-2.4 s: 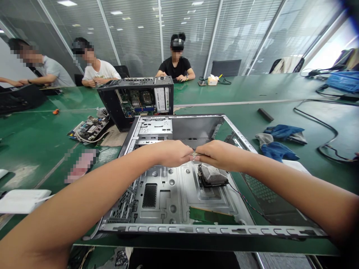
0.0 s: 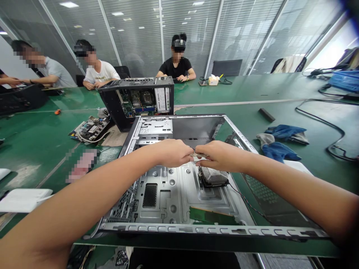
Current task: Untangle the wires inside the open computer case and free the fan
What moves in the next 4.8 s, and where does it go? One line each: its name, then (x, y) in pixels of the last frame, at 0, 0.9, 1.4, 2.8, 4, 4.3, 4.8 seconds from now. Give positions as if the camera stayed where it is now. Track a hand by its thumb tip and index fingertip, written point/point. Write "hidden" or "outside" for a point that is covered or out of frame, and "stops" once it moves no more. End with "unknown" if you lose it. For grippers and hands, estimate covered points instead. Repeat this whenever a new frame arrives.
bundle of thin wires: (196, 156) (197, 157) (196, 156) (195, 155) (196, 147) (194, 146) (193, 149)
left hand: (193, 159)/(186, 161) (193, 159)/(187, 160) (192, 159)/(186, 160) (191, 159)/(189, 158) (196, 152)/(188, 155) (196, 152)/(187, 155) (191, 155)/(185, 158)
right hand: (198, 163)/(201, 160) (198, 161)/(201, 161) (198, 161)/(201, 161) (198, 160)/(198, 159) (200, 148)/(202, 152) (198, 148)/(198, 150) (196, 149)/(197, 152)

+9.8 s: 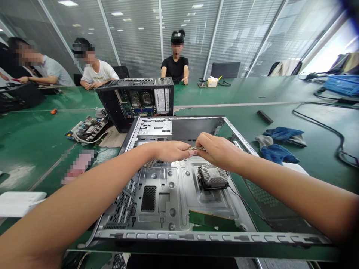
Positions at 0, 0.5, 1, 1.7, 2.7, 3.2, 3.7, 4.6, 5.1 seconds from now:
left hand: (197, 153)/(187, 160) (196, 155)/(187, 162) (195, 157)/(187, 162) (195, 158)/(186, 162) (195, 159)/(186, 163) (194, 159)/(186, 164) (195, 159)/(187, 162) (195, 157)/(187, 161) (192, 159)/(187, 162)
right hand: (196, 150)/(198, 149) (195, 151)/(200, 152) (194, 152)/(199, 154) (194, 153)/(199, 156) (194, 155)/(199, 158) (194, 155)/(199, 158) (194, 154)/(199, 158) (195, 153)/(199, 156) (194, 155)/(200, 159)

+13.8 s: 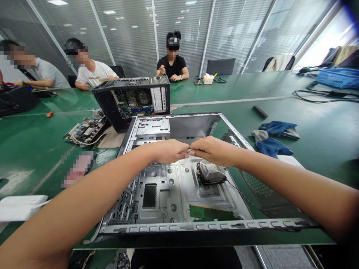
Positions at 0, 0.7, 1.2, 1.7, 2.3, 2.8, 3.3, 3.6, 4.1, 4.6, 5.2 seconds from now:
right hand: (190, 152)/(199, 158) (190, 153)/(199, 158) (190, 153)/(199, 157) (190, 152)/(200, 157) (191, 152)/(201, 156) (191, 151)/(200, 156) (191, 153)/(200, 155) (191, 152)/(198, 155) (191, 150)/(197, 154) (194, 145)/(197, 149) (194, 145)/(195, 150)

